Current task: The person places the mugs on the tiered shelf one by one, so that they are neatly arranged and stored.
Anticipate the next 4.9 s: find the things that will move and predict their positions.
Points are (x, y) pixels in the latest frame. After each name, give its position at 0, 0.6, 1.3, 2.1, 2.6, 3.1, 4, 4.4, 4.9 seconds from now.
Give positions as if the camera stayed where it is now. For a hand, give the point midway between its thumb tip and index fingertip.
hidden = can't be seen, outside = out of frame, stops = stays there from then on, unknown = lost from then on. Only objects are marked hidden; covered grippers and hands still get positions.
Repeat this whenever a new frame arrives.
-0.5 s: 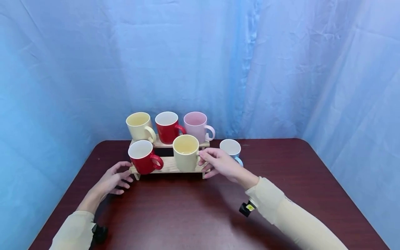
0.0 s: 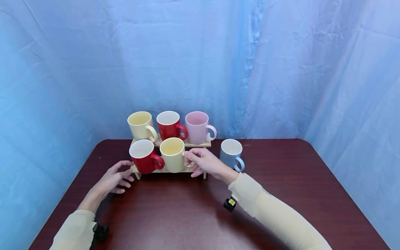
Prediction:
light blue mug: (231, 153) (231, 153) (231, 153) (231, 153) (231, 154) (231, 154) (223, 157) (209, 159) (204, 157)
right hand: (189, 158) (187, 159) (200, 150) (243, 165) (239, 163) (240, 162) (239, 164) (227, 164) (222, 162)

